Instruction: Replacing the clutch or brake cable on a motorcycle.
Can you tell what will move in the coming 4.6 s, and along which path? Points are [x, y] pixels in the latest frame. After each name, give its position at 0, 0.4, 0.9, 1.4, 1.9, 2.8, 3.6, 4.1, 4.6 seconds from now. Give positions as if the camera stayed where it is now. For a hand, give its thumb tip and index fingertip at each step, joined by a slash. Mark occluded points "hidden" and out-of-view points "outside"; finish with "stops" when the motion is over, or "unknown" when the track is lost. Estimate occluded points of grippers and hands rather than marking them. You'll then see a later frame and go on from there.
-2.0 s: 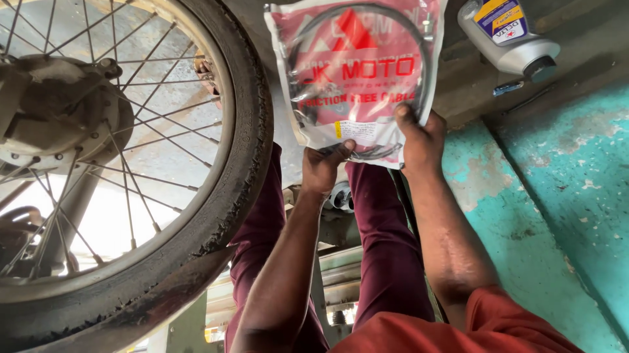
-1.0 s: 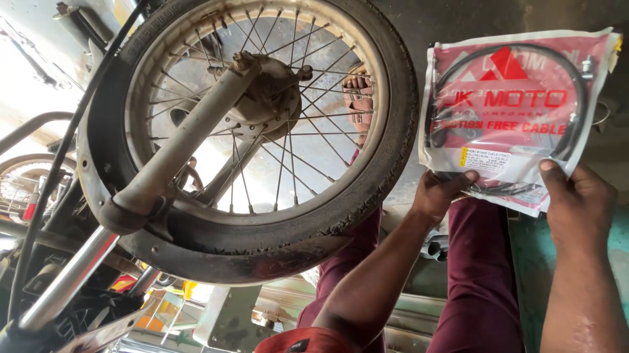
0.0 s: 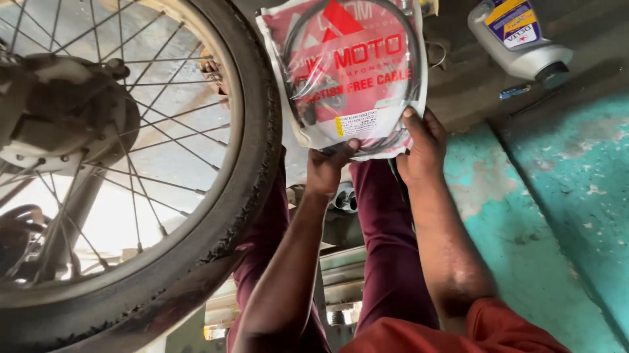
red and clear plastic cable packet: [346, 76] [346, 73] [389, 83] [416, 150] [396, 132] outside stops
new black cable with spring end: [411, 49] [414, 51] [391, 13] [426, 107] [394, 23] [316, 76] stops
old worn black cable: outside outside outside outside outside [16, 333] outside outside outside
left hand: [355, 143]/[353, 131] [357, 145]/[356, 131] [343, 144]/[337, 131] [348, 163]/[345, 159] outside outside outside outside outside
right hand: [410, 112]/[405, 99] [413, 112]/[405, 99] [425, 129]/[426, 119] [427, 209]/[432, 195] [455, 185]/[472, 152] outside outside outside outside

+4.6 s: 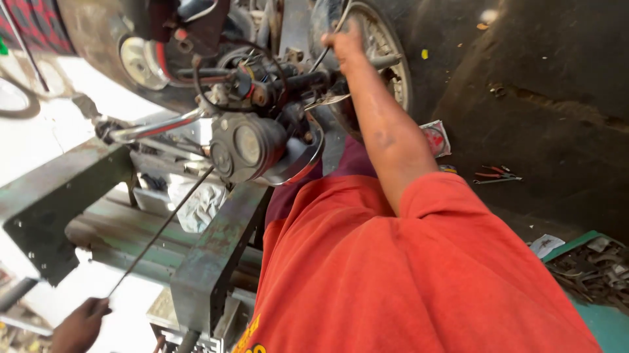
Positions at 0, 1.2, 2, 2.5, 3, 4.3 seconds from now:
red and clear plastic cable packet: [435, 139] [435, 139] [435, 139] [435, 139] [435, 139] [474, 130]
new black cable with spring end: [438, 139] [438, 139] [438, 139] [438, 139] [438, 139] [510, 131]
old worn black cable: [162, 228] hidden [280, 280] outside outside hidden
right hand: [323, 37]/[345, 17] [457, 45]/[453, 40] [356, 238]/[349, 217] [481, 342]/outside outside [545, 147]/[549, 147]

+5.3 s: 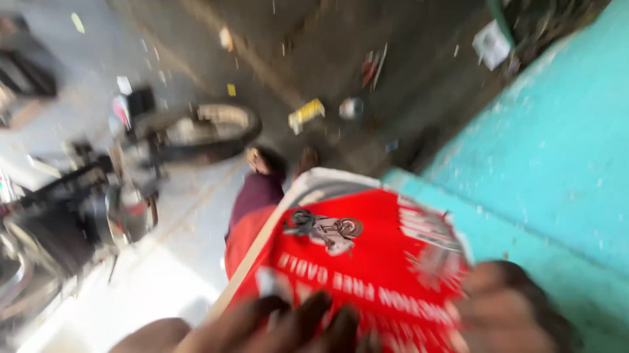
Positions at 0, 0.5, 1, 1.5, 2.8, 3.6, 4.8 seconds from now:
red and clear plastic cable packet: [354, 270] [314, 348] [165, 301] [78, 295] [29, 235] outside [74, 146]
right hand: [448, 268]/[455, 262] outside outside outside [17, 216]/outside outside [113, 228]/[132, 218]

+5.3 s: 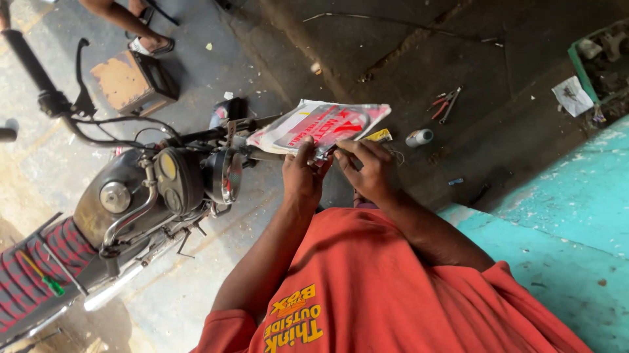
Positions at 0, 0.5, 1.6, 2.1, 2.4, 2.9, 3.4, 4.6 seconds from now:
red and clear plastic cable packet: [319, 127] [318, 119] [261, 109] [271, 83] [254, 65] [321, 69] [309, 68] [392, 155]
new black cable with spring end: [354, 120] [336, 120] [349, 179] [418, 153] [399, 167] [297, 140] [292, 135] outside
left hand: [306, 139]/[309, 138] [312, 134]/[313, 132] [210, 119]/[213, 120] [215, 106]/[216, 107] [197, 97]/[207, 91] [244, 78]/[253, 67] [226, 77]/[242, 69] [411, 136]/[411, 135]
right hand: [338, 153]/[340, 143] [321, 159]/[330, 139] [436, 212]/[439, 207] unknown

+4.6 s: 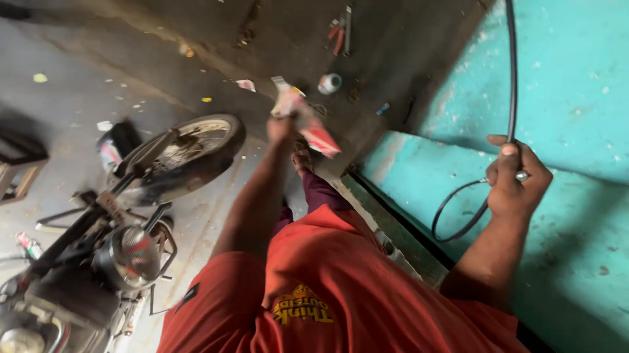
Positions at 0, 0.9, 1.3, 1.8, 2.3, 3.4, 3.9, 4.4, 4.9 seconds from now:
red and clear plastic cable packet: [305, 120] [298, 179] stops
new black cable with spring end: [511, 137] [244, 225] [173, 337] outside outside outside outside outside outside
left hand: [292, 118]/[293, 116] [155, 169]/[172, 156] [81, 320]/[107, 296] outside outside outside outside outside outside
right hand: [503, 144]/[489, 143] [336, 124]/[341, 118] [255, 225]/[242, 216] outside outside outside outside outside outside

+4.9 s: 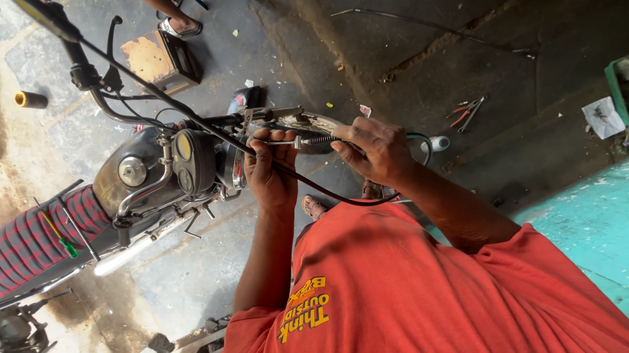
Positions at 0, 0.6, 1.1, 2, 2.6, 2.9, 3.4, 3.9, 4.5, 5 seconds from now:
new black cable with spring end: [319, 188] [322, 189] [321, 191] [314, 194] [334, 190] [330, 187] [331, 188] [330, 193] [336, 199] [344, 194]
left hand: [255, 144]/[265, 133] [262, 146]/[272, 136] [260, 147]/[270, 135] [269, 144]/[273, 129] [318, 135]/[324, 130] [315, 142]/[316, 139] [315, 148]/[314, 143] [313, 150]/[313, 144] [325, 168]/[331, 150] [312, 152]/[321, 148]
right hand: [333, 146]/[337, 136] [334, 150]/[341, 143] [336, 152]/[343, 141] [339, 146]/[337, 133] [333, 146]/[345, 132] [335, 153]/[344, 143] [336, 153]/[336, 144] [327, 163]/[338, 150] [330, 159]/[335, 157] [342, 164]/[345, 157]

